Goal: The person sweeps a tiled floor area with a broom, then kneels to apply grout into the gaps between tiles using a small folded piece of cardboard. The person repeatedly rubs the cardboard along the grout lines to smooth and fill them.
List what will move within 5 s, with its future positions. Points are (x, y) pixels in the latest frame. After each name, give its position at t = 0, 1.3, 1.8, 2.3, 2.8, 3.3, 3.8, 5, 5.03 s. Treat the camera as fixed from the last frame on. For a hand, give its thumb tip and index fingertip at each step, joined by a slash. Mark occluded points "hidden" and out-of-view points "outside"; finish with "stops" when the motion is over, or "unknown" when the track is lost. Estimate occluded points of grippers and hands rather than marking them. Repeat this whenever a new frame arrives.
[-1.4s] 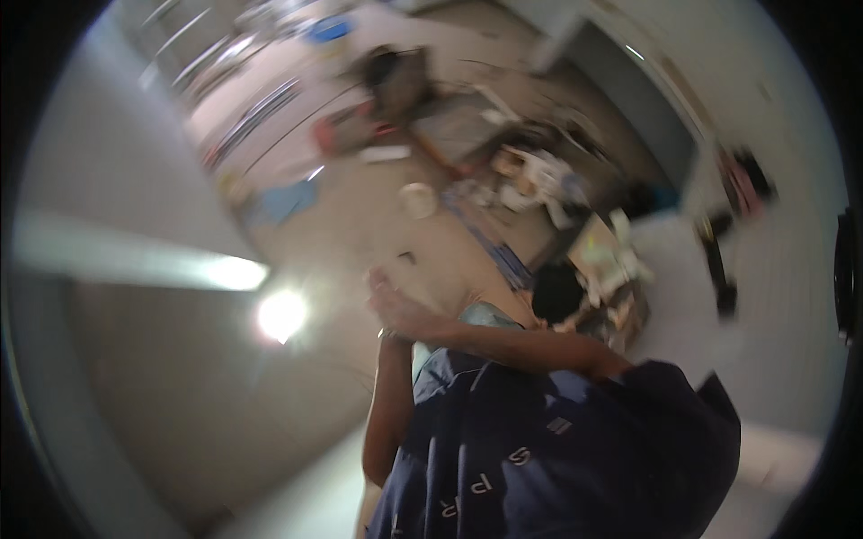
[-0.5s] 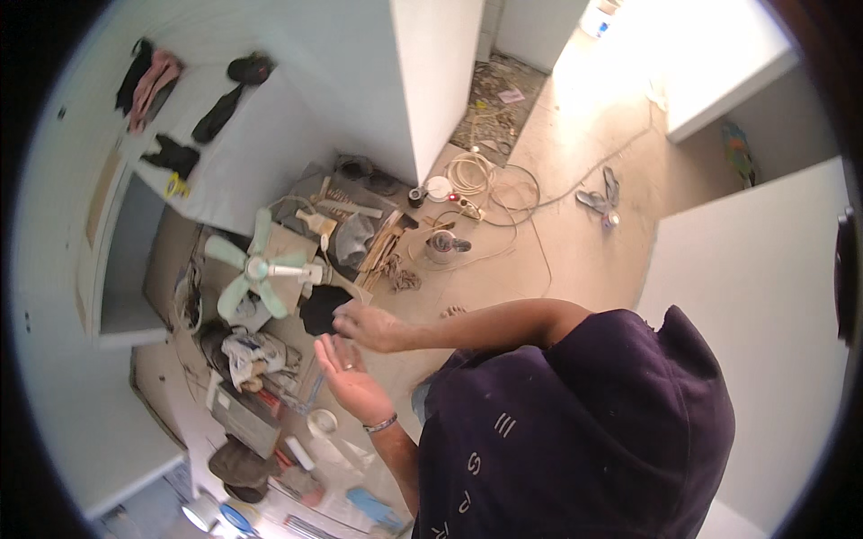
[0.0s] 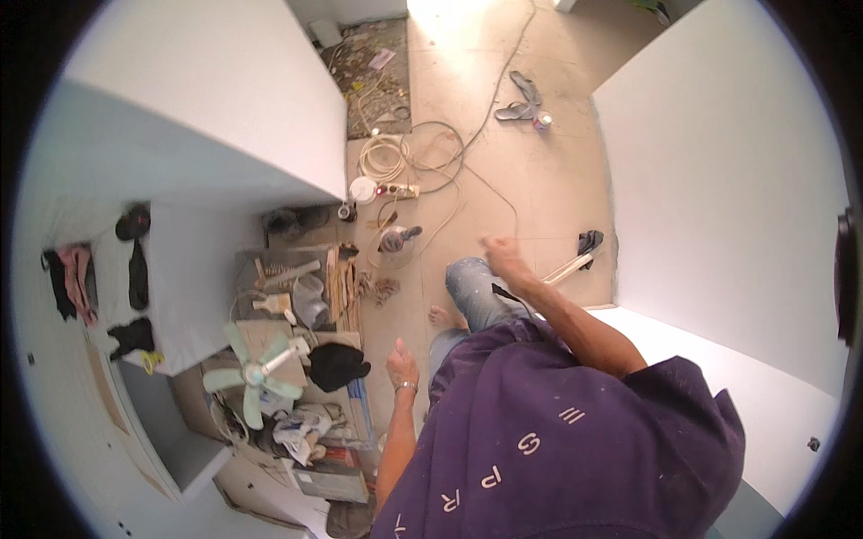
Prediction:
left hand: (400, 338)/(407, 355) (418, 42)/(415, 52) outside outside outside outside outside outside outside
right hand: (478, 239)/(481, 254) (552, 59)/(545, 57) outside outside outside outside outside (451, 29)/(446, 31) (457, 38)/(453, 41)

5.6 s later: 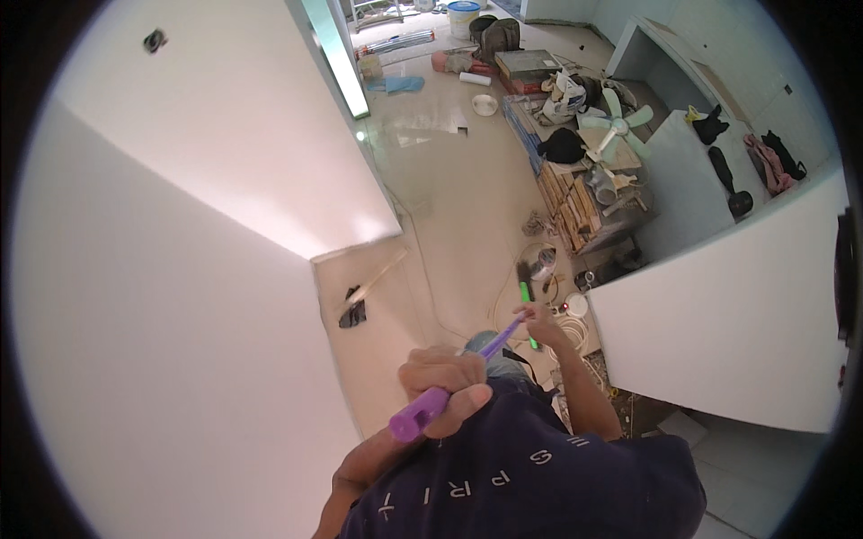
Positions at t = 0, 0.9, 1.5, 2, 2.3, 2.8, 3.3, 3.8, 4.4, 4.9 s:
broom with purple handle and green head: (499, 340) (468, 56) outside outside outside outside outside outside outside outside
left hand: (493, 375)/(468, 392) (448, 5)/(445, 10) outside outside outside outside outside outside outside outside
right hand: (535, 313)/(524, 305) (504, 125)/(497, 125) (475, 52)/(472, 55) (462, 11)/(461, 15) (456, 1)/(454, 4) outside outside outside outside outside

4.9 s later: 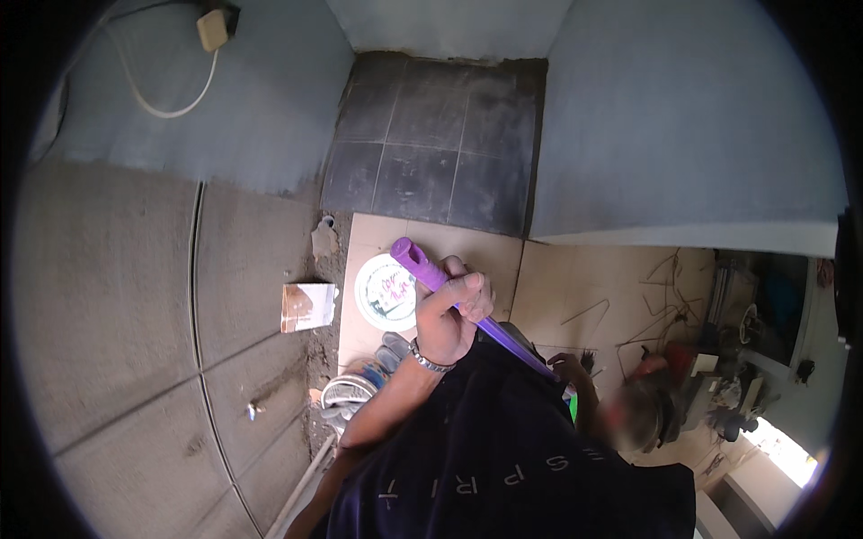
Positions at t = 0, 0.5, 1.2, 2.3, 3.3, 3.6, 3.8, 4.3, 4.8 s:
broom with purple handle and green head: (512, 345) (454, 181) (412, 46) (322, 115) (315, 138) (361, 51) (378, 86) (456, 182) (422, 92)
left hand: (473, 279)/(453, 293) (394, 58)/(383, 61) (355, 10)/(361, 15) (288, 78)/(300, 85) (254, 71)/(265, 82) outside (378, 16)/(373, 8) (364, 20)/(367, 28) (346, 60)/(347, 69)
right hand: (551, 368)/(546, 362) (496, 228)/(491, 234) (446, 68)/(451, 68) (333, 149)/(333, 149) (345, 191)/(342, 182) (370, 89)/(366, 92) (375, 71)/(375, 73) (456, 177)/(452, 177) (420, 104)/(417, 103)

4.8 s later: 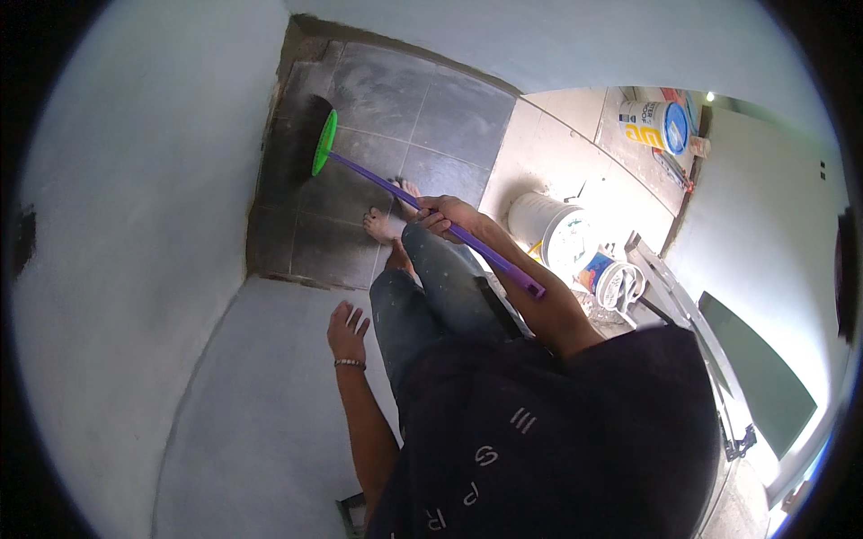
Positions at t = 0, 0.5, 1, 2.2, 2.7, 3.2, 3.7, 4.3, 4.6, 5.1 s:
broom with purple handle and green head: (405, 197) (574, 203) (403, 141) (566, 189) (446, 194) (595, 246) (472, 195) (551, 211) (494, 197) (436, 150)
left hand: (341, 308)/(345, 302) (325, 345)/(327, 341) (352, 300)/(350, 297) (208, 249)/(212, 248) (279, 212)/(279, 212) (362, 255)/(354, 257) (357, 269)/(350, 271) (291, 137)/(292, 145) (308, 75)/(306, 78) (345, 45)/(331, 43)
right hand: (427, 200)/(430, 206) (573, 208)/(570, 216) (414, 140)/(410, 147) (561, 192)/(561, 196) (464, 206)/(453, 197) (596, 263)/(589, 258) (495, 206)/(483, 205) (537, 223)/(543, 224) (460, 204)/(467, 210) (392, 138)/(397, 146)

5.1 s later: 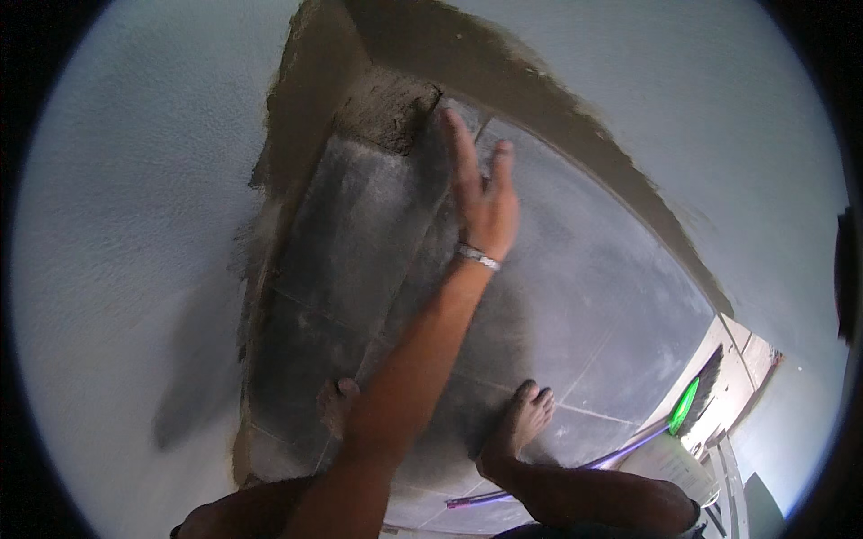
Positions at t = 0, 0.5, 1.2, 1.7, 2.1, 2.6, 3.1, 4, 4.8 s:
broom with purple handle and green head: (610, 458) (618, 444) (630, 446) (635, 444) (637, 442) (644, 441) (646, 442) (647, 445) (627, 451)
left hand: (498, 142)/(446, 115) (516, 85)/(469, 83) (517, 43)/(440, 24) (486, 31)/(434, 43) (383, 27)/(386, 50) outside outside outside (278, 166)/(297, 105)

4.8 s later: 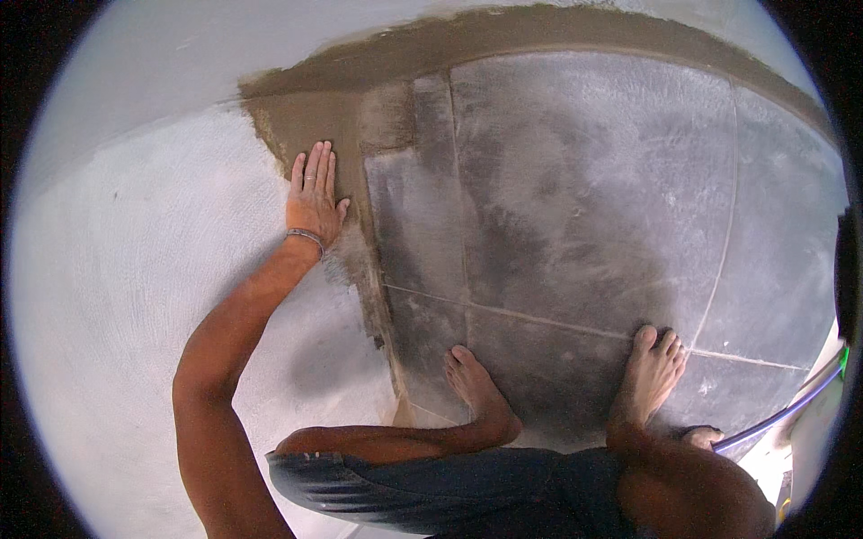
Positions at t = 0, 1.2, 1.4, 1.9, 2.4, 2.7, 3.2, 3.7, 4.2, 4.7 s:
broom with purple handle and green head: (775, 419) (781, 405) (772, 409) (774, 407) (793, 402) (804, 402) (811, 408) (797, 418) stops
left hand: (348, 197)/(334, 153) (352, 226)/(345, 194) (372, 259)/(370, 236) (332, 159)/(338, 127) (350, 138)/(356, 118) (343, 138)/(343, 115) (278, 146)/(271, 114) (367, 240)/(370, 209) (367, 302)/(370, 276) (348, 263)/(341, 228)

